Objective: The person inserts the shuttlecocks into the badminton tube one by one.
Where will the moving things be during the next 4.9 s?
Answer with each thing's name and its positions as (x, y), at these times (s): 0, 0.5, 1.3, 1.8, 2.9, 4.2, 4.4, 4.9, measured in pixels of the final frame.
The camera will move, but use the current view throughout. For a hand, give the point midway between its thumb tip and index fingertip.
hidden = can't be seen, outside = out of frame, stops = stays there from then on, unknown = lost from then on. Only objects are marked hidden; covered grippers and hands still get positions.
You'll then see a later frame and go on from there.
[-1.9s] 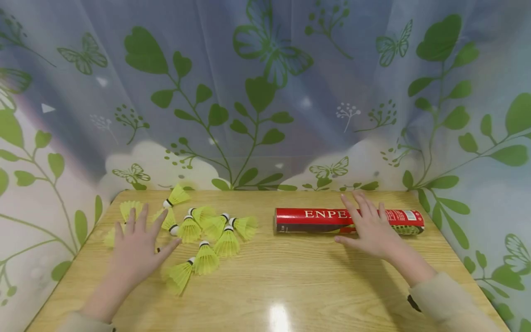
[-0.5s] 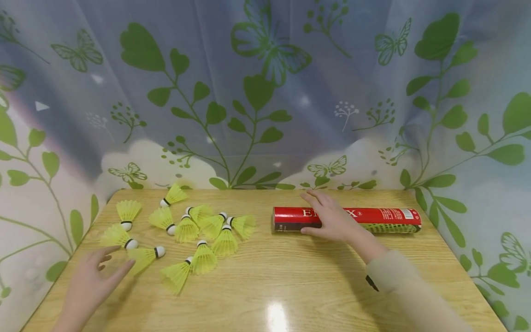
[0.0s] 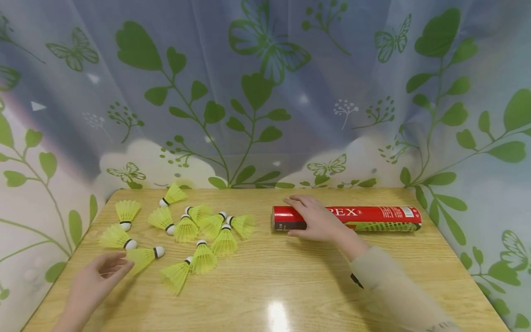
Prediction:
red badminton tube: (346, 219) (345, 218) (342, 210) (340, 208) (332, 205) stops
yellow shuttlecock: (144, 257) (144, 257) (141, 255) (153, 234) (216, 186) (270, 190) stops
left hand: (137, 253) (139, 253) (137, 249) (146, 227) (207, 182) (267, 189) (271, 190) (275, 190)
right hand: (285, 214) (283, 216) (284, 206) (285, 203) (285, 196) stops

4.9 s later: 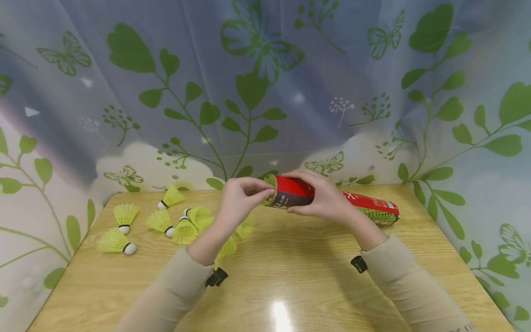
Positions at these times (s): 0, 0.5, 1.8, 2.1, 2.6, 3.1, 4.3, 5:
yellow shuttlecock: (176, 276) (176, 276) (176, 276) (176, 276) (176, 276) (176, 276) (176, 275) (176, 257)
left hand: (273, 190) (269, 190) (196, 223) (185, 237) (168, 254) (168, 267) (170, 262) (173, 241)

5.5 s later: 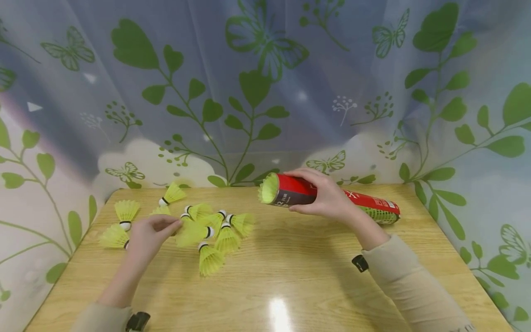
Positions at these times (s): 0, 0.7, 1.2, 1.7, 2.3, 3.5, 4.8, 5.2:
yellow shuttlecock: (193, 233) (214, 214) (230, 197) (246, 189) (260, 193) (269, 193) stops
left hand: (187, 219) (204, 199) (220, 184) (236, 176) (251, 179) (267, 183) (246, 185) (214, 192)

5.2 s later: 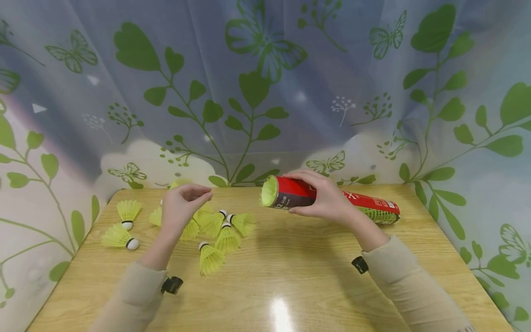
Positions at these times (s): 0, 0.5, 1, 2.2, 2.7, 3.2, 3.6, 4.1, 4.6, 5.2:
yellow shuttlecock: (119, 238) (119, 238) (119, 238) (119, 238) (119, 238) (118, 241) (118, 242) (122, 242) (126, 235) (145, 218)
left hand: (214, 191) (183, 205) (158, 216) (116, 224) (113, 228) (113, 233) (112, 235) (115, 236) (118, 228) (139, 211)

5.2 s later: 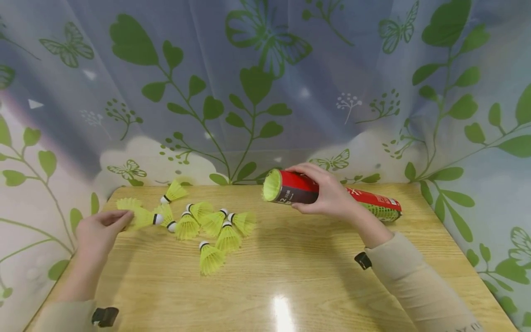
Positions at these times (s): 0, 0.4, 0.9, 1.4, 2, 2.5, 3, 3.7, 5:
yellow shuttlecock: (144, 219) (156, 207) (180, 196) (213, 187) (241, 181) (262, 184) (267, 186) (272, 185) (275, 187)
left hand: (138, 210) (150, 199) (174, 189) (205, 180) (231, 174) (255, 179) (262, 186) (266, 187) (277, 191)

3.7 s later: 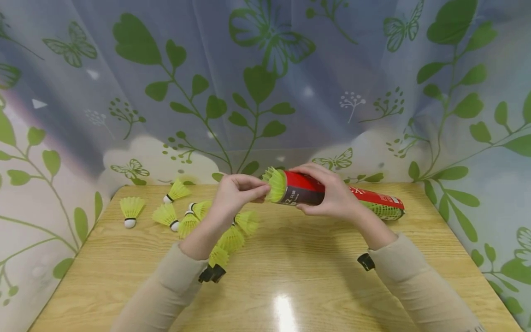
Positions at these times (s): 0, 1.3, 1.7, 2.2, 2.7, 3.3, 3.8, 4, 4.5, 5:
left hand: (269, 186) (280, 191) (280, 192) (260, 194) (231, 204) (220, 228) (217, 241) (216, 243) (216, 246) (207, 241)

